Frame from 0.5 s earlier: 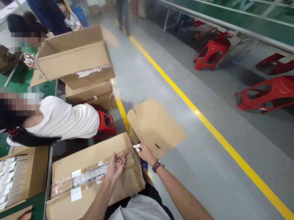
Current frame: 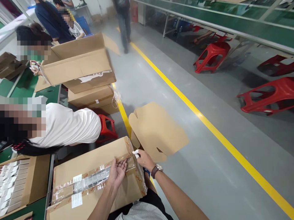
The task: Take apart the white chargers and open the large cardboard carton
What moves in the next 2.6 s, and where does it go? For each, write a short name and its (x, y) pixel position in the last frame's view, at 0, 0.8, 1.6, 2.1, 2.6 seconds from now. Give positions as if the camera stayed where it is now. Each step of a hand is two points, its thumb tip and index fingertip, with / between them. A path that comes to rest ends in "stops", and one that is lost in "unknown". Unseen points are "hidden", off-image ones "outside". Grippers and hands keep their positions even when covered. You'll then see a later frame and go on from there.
right hand: (133, 154)/(134, 152) (139, 156)/(134, 154) (132, 155)/(133, 154) stops

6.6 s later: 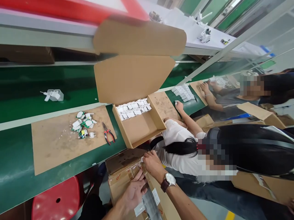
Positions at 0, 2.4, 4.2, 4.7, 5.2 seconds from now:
large taped cardboard carton: (142, 197) (144, 195) outside outside outside
white charger plug piece: (143, 159) (141, 157) outside outside outside
left hand: (143, 182)/(143, 168) (142, 183)/(142, 170) (153, 178)/(155, 167) (128, 218)/(115, 217) outside
right hand: (142, 163)/(144, 164) (140, 162)/(143, 161) outside outside outside

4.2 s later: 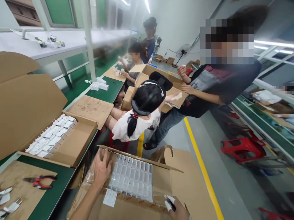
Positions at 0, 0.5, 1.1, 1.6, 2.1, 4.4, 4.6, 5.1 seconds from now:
large taped cardboard carton: (131, 186) (128, 199) (126, 208) (129, 210) (126, 206) (124, 205) (126, 208) (125, 210)
white charger plug piece: (170, 202) (164, 216) (154, 208) (157, 209) (164, 203) (159, 186) (154, 192) (154, 192)
translucent packing sheet: hidden (131, 219) outside outside (121, 214) (125, 206) (123, 209) (122, 210)
left hand: (109, 159)/(107, 151) (99, 208)/outside outside (149, 195)/(147, 197) (155, 196)/(156, 198) (157, 200)/(158, 202) (156, 205)/(157, 207) (156, 208)/(157, 207)
right hand: (169, 205)/(164, 197) (164, 219)/outside (152, 219)/(151, 215) outside/(154, 216) (163, 208)/(159, 208) (157, 190)/(158, 191) (152, 195)/(155, 194) (152, 200)/(155, 196)

